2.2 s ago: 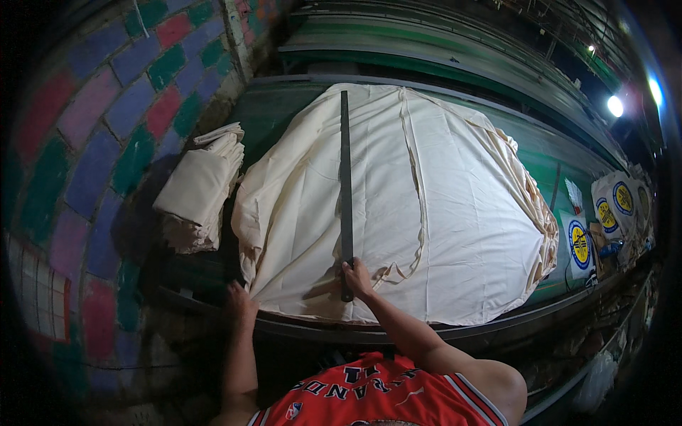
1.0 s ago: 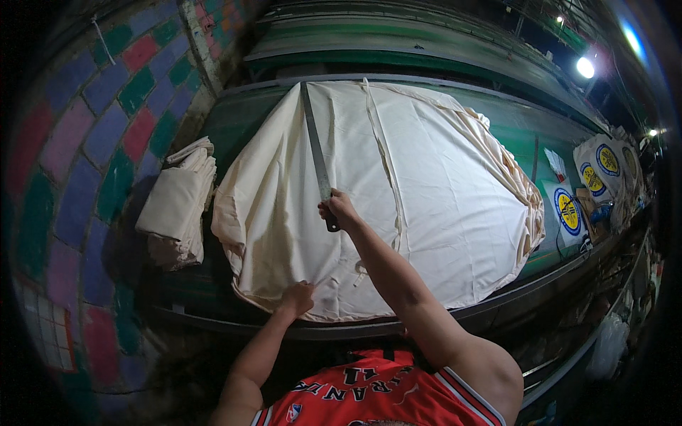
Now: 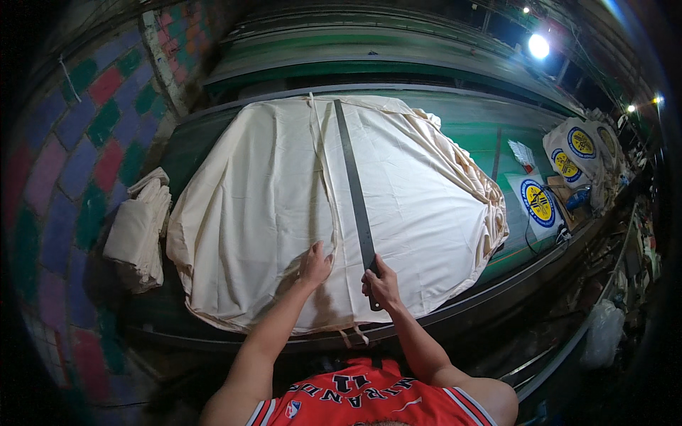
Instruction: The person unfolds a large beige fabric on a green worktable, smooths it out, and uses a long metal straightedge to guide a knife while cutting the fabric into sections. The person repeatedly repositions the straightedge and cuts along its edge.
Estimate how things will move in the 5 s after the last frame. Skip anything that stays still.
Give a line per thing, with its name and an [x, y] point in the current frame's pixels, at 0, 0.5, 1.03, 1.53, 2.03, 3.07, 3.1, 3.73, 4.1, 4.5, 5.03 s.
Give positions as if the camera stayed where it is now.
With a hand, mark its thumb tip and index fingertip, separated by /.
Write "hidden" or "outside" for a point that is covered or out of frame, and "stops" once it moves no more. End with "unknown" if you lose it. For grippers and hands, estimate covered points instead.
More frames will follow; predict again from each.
long metal straightedge: [357, 200] [366, 173] [363, 184] [355, 168] [348, 167] [364, 187] stops
large beige fabric: [332, 213] [345, 209] [348, 208] [348, 206] [343, 211] [344, 224] [343, 226] [332, 229] stops
long beige fabric strip: [330, 197] [323, 196] [319, 195] [323, 193] [316, 205] [303, 221] stops
short beige fabric strip: [345, 339] [345, 339] [345, 339] [345, 339] [345, 339] [339, 335] [338, 337] [276, 380] [272, 340] [274, 343] [272, 337]
left hand: [328, 256]/[322, 244] [324, 253]/[318, 245] [318, 248]/[308, 239] [326, 243]/[318, 234] [319, 266]/[311, 257] [340, 333]/[334, 325] [340, 336]/[334, 328] [285, 407]/[283, 409] [274, 354]/[266, 351] [271, 339]/[270, 336] [275, 339]/[269, 336]
right hand: [367, 272]/[371, 254] [377, 223]/[373, 215] [376, 239]/[372, 231] [367, 216]/[364, 213] [361, 217]/[357, 212] [362, 330]/[363, 317] [360, 331]/[361, 317] [360, 326]/[363, 313] [350, 334]/[363, 329] [355, 333]/[361, 331] [357, 333]/[362, 331]

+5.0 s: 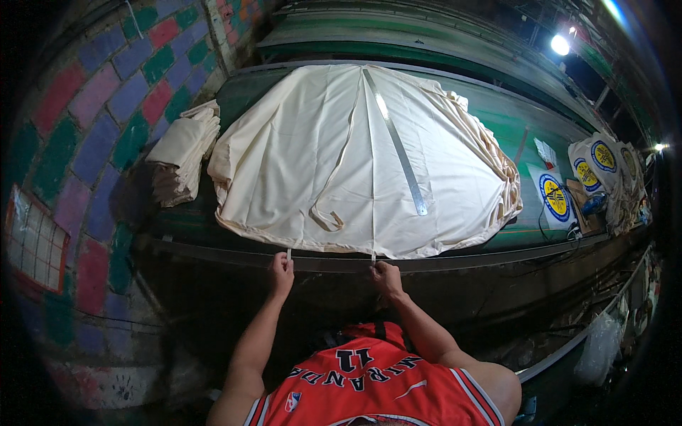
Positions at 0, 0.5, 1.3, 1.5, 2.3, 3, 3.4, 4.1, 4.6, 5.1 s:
long beige fabric strip: [340, 160] [340, 160] [340, 160] [340, 160] [340, 160] [340, 160] [335, 159] [353, 158] [244, 107] [244, 107]
short beige fabric strip: [289, 259] [277, 291] [281, 303] [277, 342] hidden hidden hidden hidden hidden hidden
left hand: [291, 261]/[287, 257] [284, 331]/[280, 330] [273, 306]/[271, 304] [273, 312]/[271, 311] [313, 252]/[316, 250] [309, 255]/[311, 257] [316, 214]/[307, 213] [337, 186]/[335, 188] [272, 184]/[271, 183] [296, 205]/[296, 200]
right hand: [371, 267]/[375, 269] [371, 268]/[374, 269] [369, 270]/[375, 272] [375, 269]/[378, 271] [453, 249]/[450, 247] [447, 255]/[448, 256] [432, 222]/[432, 222] [411, 207]/[421, 206] [416, 206]/[422, 207] [414, 204]/[423, 201]

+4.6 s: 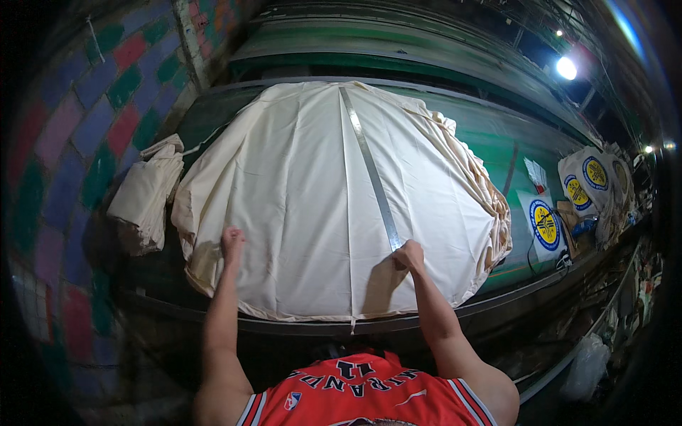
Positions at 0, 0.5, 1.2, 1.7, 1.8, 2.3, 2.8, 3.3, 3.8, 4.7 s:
long metal straightedge: [373, 171] [372, 172] [355, 175] [325, 177] [314, 178] [280, 180] [272, 188] stops
large beige fabric: [343, 200] [343, 200] [334, 201] [333, 200] [333, 200] [329, 201] [336, 201] [345, 203] [343, 202] [350, 201]
left hand: [240, 232]/[239, 230] [267, 255]/[267, 249] [257, 297]/[254, 287] [256, 295]/[254, 289] [255, 295]/[254, 289] [253, 296]/[252, 291] [261, 286]/[261, 282] [341, 307]/[341, 298] [345, 312]/[344, 310] [399, 293]/[399, 287]
right hand: [397, 254]/[404, 253] [395, 251]/[404, 246] [361, 247]/[371, 232] [331, 263]/[338, 243] [325, 267]/[331, 247] [286, 262]/[293, 239] [289, 258]/[289, 255] [426, 256]/[435, 256] [431, 260]/[433, 259] [464, 259]/[466, 255]

